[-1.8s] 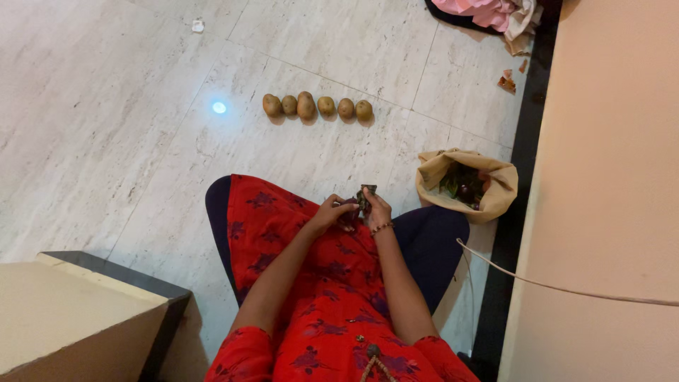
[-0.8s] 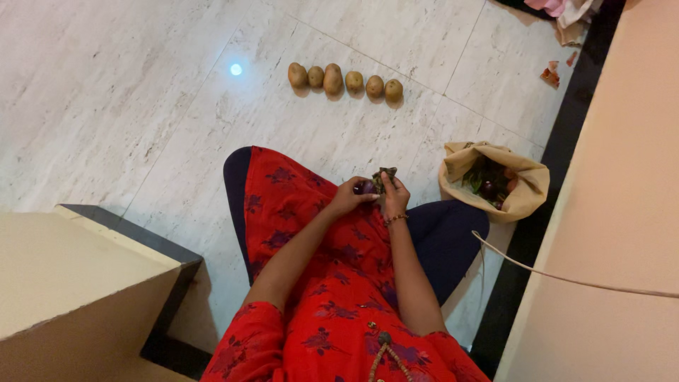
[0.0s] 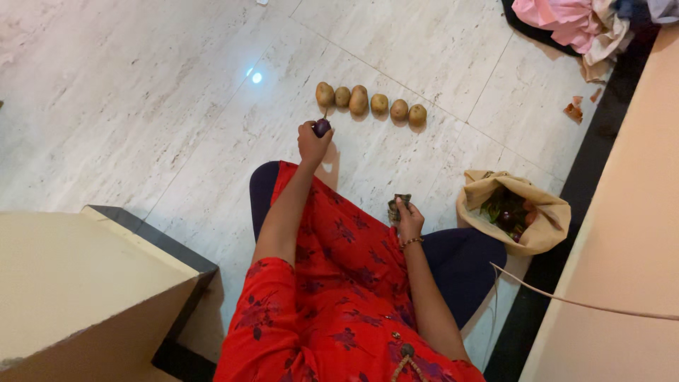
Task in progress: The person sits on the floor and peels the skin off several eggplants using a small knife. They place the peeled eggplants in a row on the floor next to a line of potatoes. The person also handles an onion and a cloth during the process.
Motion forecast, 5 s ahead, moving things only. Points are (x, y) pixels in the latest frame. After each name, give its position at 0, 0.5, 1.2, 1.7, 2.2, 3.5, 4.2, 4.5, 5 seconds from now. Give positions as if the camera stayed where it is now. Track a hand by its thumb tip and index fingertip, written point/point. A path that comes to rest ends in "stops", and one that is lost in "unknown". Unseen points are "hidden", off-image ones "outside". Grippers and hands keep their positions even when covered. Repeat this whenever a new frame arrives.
small purple eggplant with thin stem: hidden hidden hidden hidden hidden hidden (529, 207) (520, 208) (477, 199)
small dark checked cloth: (398, 206) (397, 207) (395, 207) (396, 205) (396, 203) (411, 205) (415, 206) (413, 205) (406, 205)
left hand: (332, 130)/(315, 123) (336, 122)/(321, 116) (340, 129)/(316, 116) (341, 135)/(313, 115) (341, 136)/(311, 116) (511, 215)/(521, 214) (516, 230)/(523, 214) (525, 217)/(527, 195) (474, 196)/(476, 191)
right hand: (399, 198)/(397, 200) (397, 200)/(396, 203) (396, 200)/(395, 201) (399, 197)/(398, 195) (400, 196)/(396, 195) (406, 199)/(403, 197) (418, 202)/(416, 198) (419, 198)/(413, 194) (411, 202)/(405, 205)

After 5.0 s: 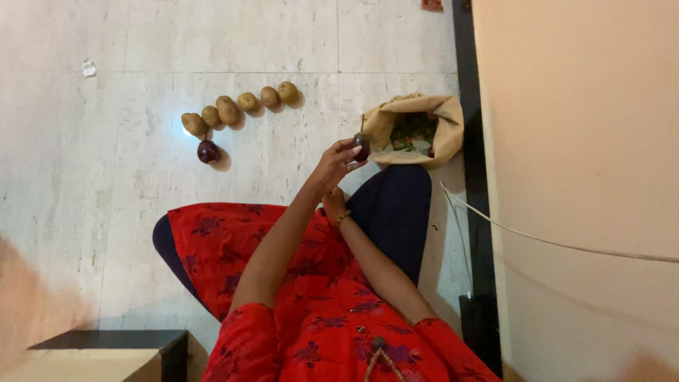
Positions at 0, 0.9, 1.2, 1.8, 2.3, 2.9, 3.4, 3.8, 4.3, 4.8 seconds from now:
small purple eggplant with thin stem: (361, 149) (284, 190) (284, 192) (285, 189) (292, 192) (289, 190) (286, 190) (284, 189) (284, 191) (291, 198)
small dark checked cloth: (313, 187) (305, 192) (295, 192) (287, 197) (293, 196) (290, 196) (287, 199) (285, 201) (292, 197) (292, 200)
left hand: (355, 149)/(358, 141) (279, 193)/(280, 186) (279, 192)/(280, 187) (280, 194)/(281, 186) (286, 196)/(286, 185) (283, 195)/(285, 184) (281, 193)/(286, 185) (276, 192)/(280, 185) (280, 195)/(283, 185) (289, 200)/(291, 190)
right hand: (318, 180)/(316, 184) (303, 188)/(304, 177) (290, 194)/(292, 181) (290, 197)/(285, 186) (291, 193)/(287, 183) (290, 193)/(287, 182) (285, 199)/(282, 187) (284, 201)/(281, 190) (292, 194)/(288, 184) (289, 195)/(284, 186)

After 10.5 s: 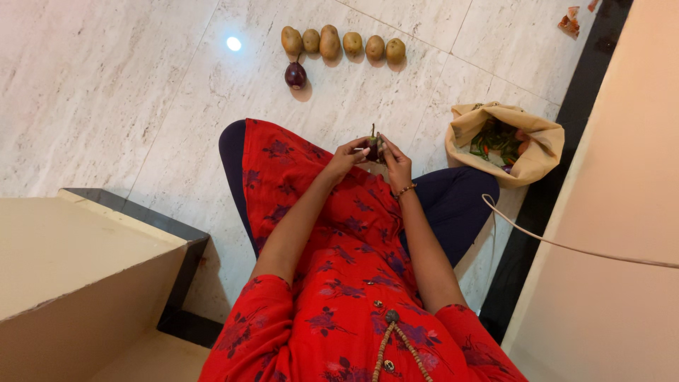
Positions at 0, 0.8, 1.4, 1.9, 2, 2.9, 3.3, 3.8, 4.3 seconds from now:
small purple eggplant with thin stem: (371, 150) (366, 139) (374, 148) (372, 158) (372, 158) (374, 166) stops
left hand: (367, 150)/(369, 139) (357, 136)/(367, 142) (367, 146)/(374, 144) (376, 161)/(379, 151) (375, 160)/(380, 152) (376, 155)/(380, 158) (377, 156)/(376, 155) (376, 155)/(381, 155) (374, 151)/(376, 161)

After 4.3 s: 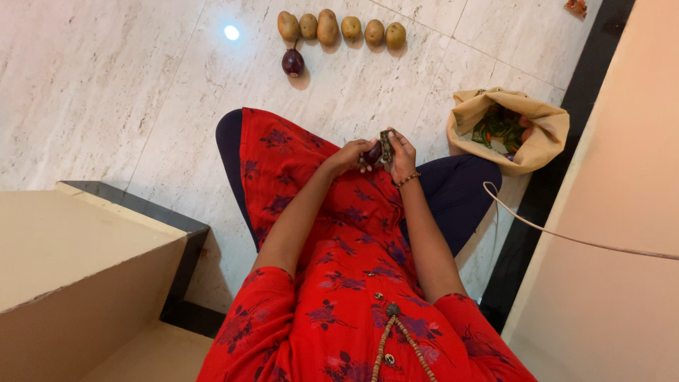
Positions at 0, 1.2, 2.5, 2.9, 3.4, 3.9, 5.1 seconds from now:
small purple eggplant with thin stem: (372, 153) (348, 108) (323, 67) (322, 66) (320, 66) (313, 65) (313, 65)
left hand: (373, 140)/(376, 151) (354, 111)/(343, 98) (316, 67)/(312, 57) (318, 68)/(313, 56) (331, 80)/(316, 51) (353, 112)/(367, 98) (520, 127)/(524, 120)

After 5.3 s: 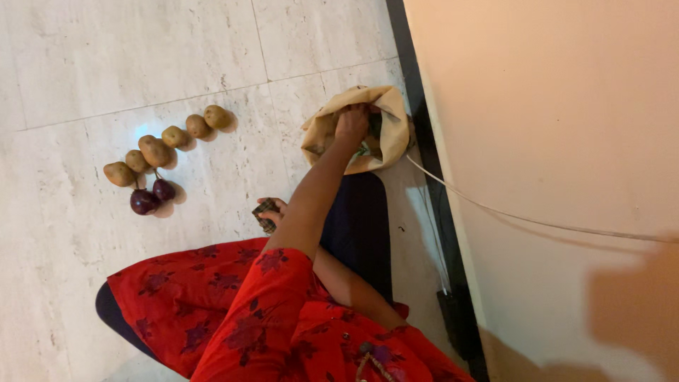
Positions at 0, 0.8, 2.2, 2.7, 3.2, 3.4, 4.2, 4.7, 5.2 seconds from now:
purple eggplant with broad green cap: hidden (337, 153) (240, 225) (239, 225) (239, 226) (242, 225) (226, 220) (238, 224) (243, 229)
small dark checked cloth: (265, 214) (263, 213) (241, 234) (235, 239) (247, 225) (247, 225) (225, 231) (232, 233) (237, 233)
left hand: (365, 120)/(365, 106) (346, 162)/(337, 141) (239, 231)/(231, 218) (237, 233)/(229, 218) (237, 232)/(231, 218) (236, 231)/(233, 219) (214, 228)/(228, 218) (229, 228)/(230, 219) (238, 231)/(236, 221)
right hand: (260, 215)/(260, 202) (266, 200)/(252, 198) (239, 232)/(230, 224) (248, 241)/(223, 233) (257, 228)/(243, 217) (253, 228)/(241, 217) (239, 238)/(227, 230) (238, 238)/(228, 227) (236, 235)/(229, 224)

